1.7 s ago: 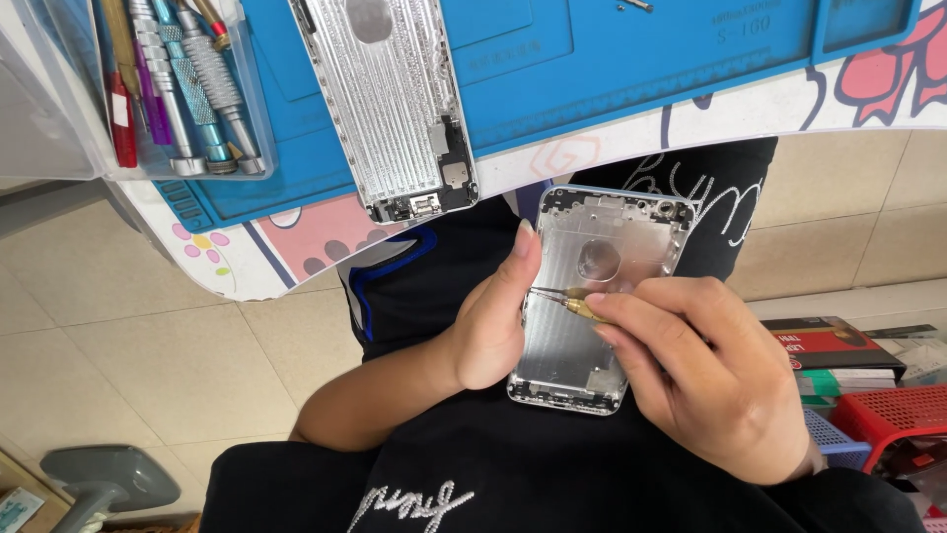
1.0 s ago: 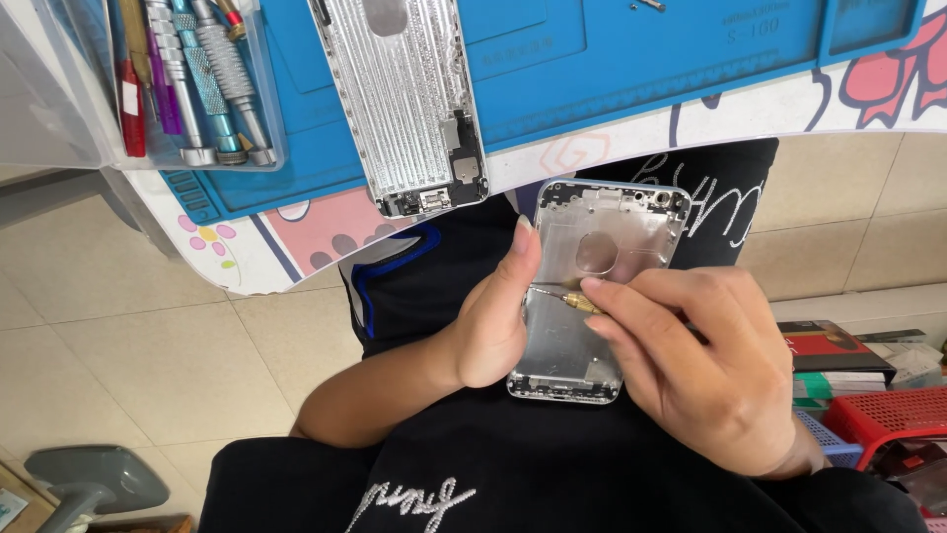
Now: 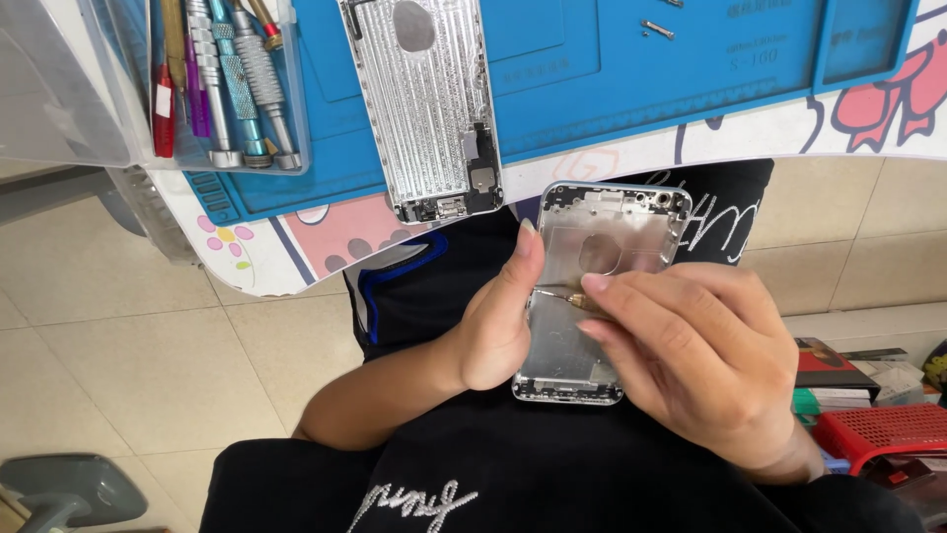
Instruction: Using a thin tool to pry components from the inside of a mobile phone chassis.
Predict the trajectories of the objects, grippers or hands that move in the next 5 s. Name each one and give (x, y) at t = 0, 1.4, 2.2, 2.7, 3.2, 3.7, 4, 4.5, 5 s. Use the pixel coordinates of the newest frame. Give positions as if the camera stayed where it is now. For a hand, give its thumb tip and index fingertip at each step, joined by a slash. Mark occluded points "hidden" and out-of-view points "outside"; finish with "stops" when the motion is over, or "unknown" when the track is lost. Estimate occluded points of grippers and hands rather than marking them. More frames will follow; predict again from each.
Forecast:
bare silver phone chassis: (598, 290) (565, 300) (556, 312) (552, 310) (561, 294) (603, 304) (601, 307) (592, 314) (591, 314)
thin gold precision screwdriver: (636, 318) (786, 93) outside outside (633, 354) (654, 357) (646, 354) stops
left hand: (519, 232)/(605, 237) (482, 232)/(618, 243) (471, 237)/(616, 257) (466, 236)/(609, 250) (469, 239)/(560, 234) (512, 249)/(638, 273) (513, 263)/(595, 266) (506, 269)/(585, 277) (507, 267)/(585, 279)
right hand: (588, 313)/(599, 279) (752, 68)/(794, 31) outside outside (582, 350)/(585, 323) (616, 351)/(623, 334) (621, 344)/(613, 332) (632, 371)/(618, 339) (610, 368)/(610, 335)

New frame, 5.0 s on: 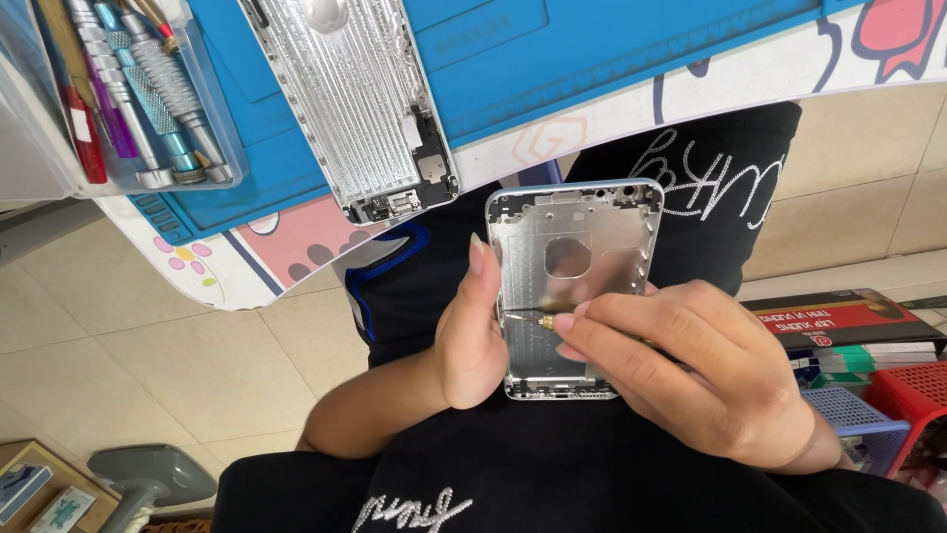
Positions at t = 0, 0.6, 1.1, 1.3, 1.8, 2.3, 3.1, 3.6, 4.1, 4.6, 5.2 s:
bare silver phone chassis: (570, 289) (559, 285) (551, 280) (551, 279) (548, 283) (548, 277) (549, 284) (551, 286) (551, 288) (560, 295) (560, 289)
thin gold precision screwdriver: (614, 335) (600, 330) (591, 328) (591, 326) (583, 327) (584, 325) (587, 330) (593, 331) (604, 334) (653, 328) (665, 328)
left hand: (475, 246)/(563, 252) (462, 246)/(553, 256) (459, 240)/(541, 228) (460, 240)/(543, 230) (456, 242)/(536, 227) (456, 237)/(536, 224) (456, 243)/(541, 236) (461, 245)/(540, 234) (454, 243)/(563, 240) (543, 279)/(611, 264) (548, 274)/(611, 259)
right hand: (581, 348)/(572, 313) (551, 330)/(553, 307) (565, 318)/(530, 308) (560, 316)/(531, 301) (552, 315)/(523, 301) (560, 324)/(528, 312) (555, 322)/(534, 316) (542, 328)/(540, 307) (567, 325)/(562, 313) (600, 319)/(621, 300) (620, 314)/(642, 295)

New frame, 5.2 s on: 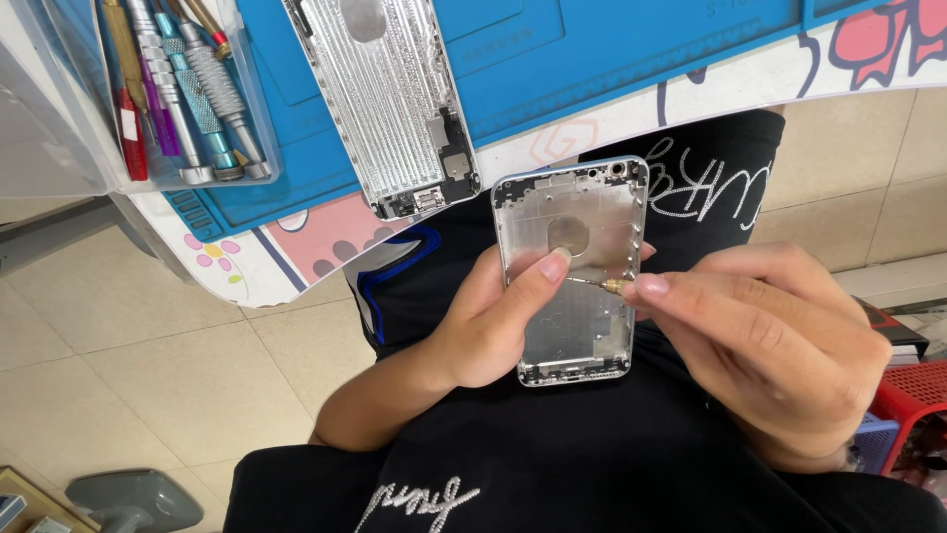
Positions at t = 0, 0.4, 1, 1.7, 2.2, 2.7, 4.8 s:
bare silver phone chassis: (571, 272) (569, 271) (553, 259) (554, 256) (550, 273) (549, 287) (558, 283)
thin gold precision screwdriver: (675, 302) (709, 293) outside outside outside outside outside
left hand: (561, 256)/(619, 244) (557, 252)/(621, 230) (518, 224)/(593, 181) (522, 222)/(596, 181) (518, 241)/(600, 202) (515, 257)/(601, 221) (531, 259)/(611, 222)
right hand: (630, 293)/(654, 268) (652, 280)/(686, 249) outside outside outside outside outside

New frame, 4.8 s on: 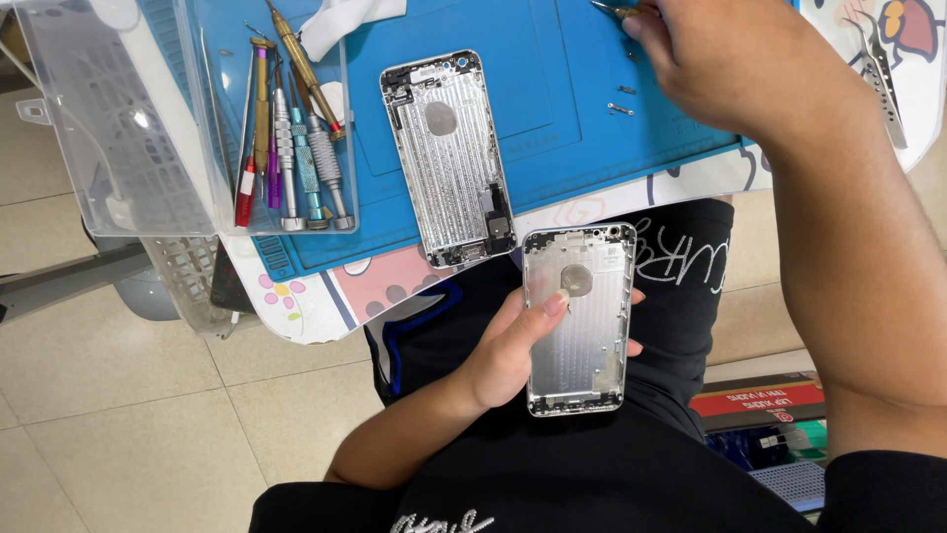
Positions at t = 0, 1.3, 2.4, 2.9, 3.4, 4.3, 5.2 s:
bare silver phone chassis: (579, 318) (586, 311) (569, 311) (574, 314) (574, 314) (575, 346) (578, 393)
thin gold precision screwdriver: (666, 27) (636, 299) hidden hidden hidden (669, 368) (621, 387)
left hand: (560, 296)/(616, 271) (523, 258)/(608, 267) (508, 252)/(606, 250) (513, 256)/(611, 256) (511, 257)/(610, 254) (484, 295)/(604, 281) (526, 351)/(593, 348)
right hand: (632, 23)/(640, 3) (618, 313)/(592, 287) unknown

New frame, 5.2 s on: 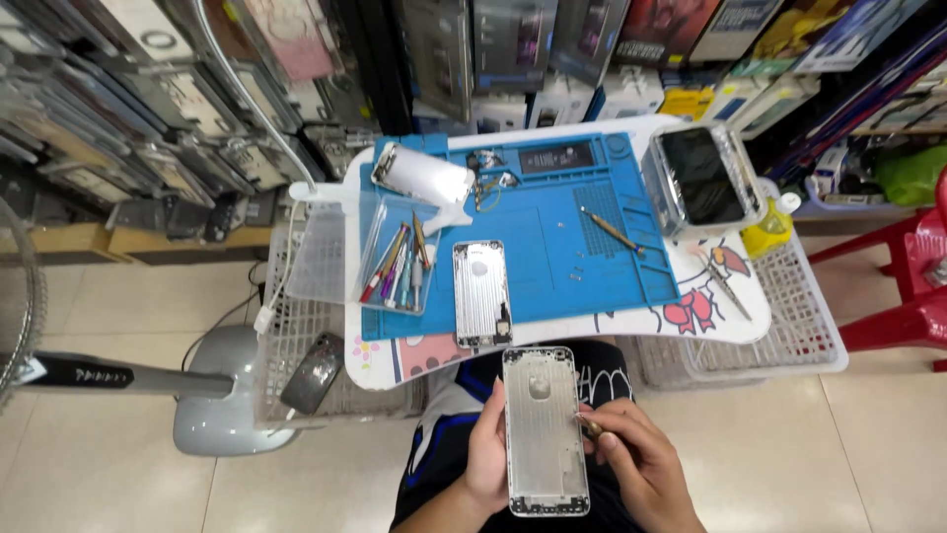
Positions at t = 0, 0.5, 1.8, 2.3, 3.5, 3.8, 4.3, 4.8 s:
bare silver phone chassis: (545, 431) (548, 443) (583, 346) (581, 343) (585, 344) (579, 343) (561, 333) (554, 326)
thin gold precision screwdriver: (592, 429) (594, 442) (589, 386) (590, 384) (592, 385) (584, 382) (571, 373) (565, 370)
left hand: (497, 379)/(567, 385) (510, 397)/(559, 398) (509, 301)/(568, 329) (505, 298)/(565, 327) (506, 298)/(565, 323) (501, 296)/(561, 316) (490, 291)/(546, 291) (484, 286)/(539, 285)
right hand: (602, 438)/(584, 419) (597, 455)/(586, 426) (571, 392)/(566, 369) (572, 389)/(571, 368) (571, 387)/(576, 367) (564, 386)/(568, 365) (544, 375)/(546, 347) (543, 370)/(533, 343)

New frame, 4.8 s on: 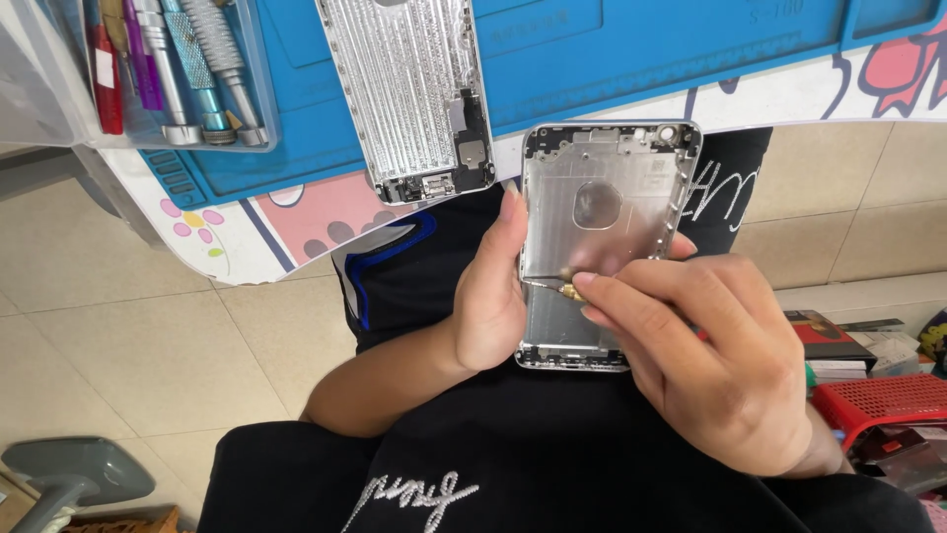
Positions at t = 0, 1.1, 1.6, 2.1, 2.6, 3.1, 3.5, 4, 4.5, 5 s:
thin gold precision screwdriver: (632, 309) (633, 314) (638, 310) (643, 309) (668, 298) (695, 284) (717, 294) (742, 289) (739, 284) (756, 282)
left hand: (504, 198)/(578, 191) (498, 197)/(577, 190) (500, 197)/(581, 194) (502, 196)/(579, 184) (501, 180)/(642, 189) (559, 239)/(628, 215) (573, 246)/(648, 232) (579, 262)/(649, 246) (589, 256)/(654, 222) (591, 244)/(667, 210)
right hand: (595, 309)/(587, 275) (612, 303)/(582, 278) (602, 301)/(588, 274) (619, 300)/(597, 288) (642, 292)/(629, 280) (654, 278)/(678, 242) (671, 290)/(712, 240) (697, 286)/(741, 234) (696, 277)/(736, 231) (708, 272)/(743, 230)

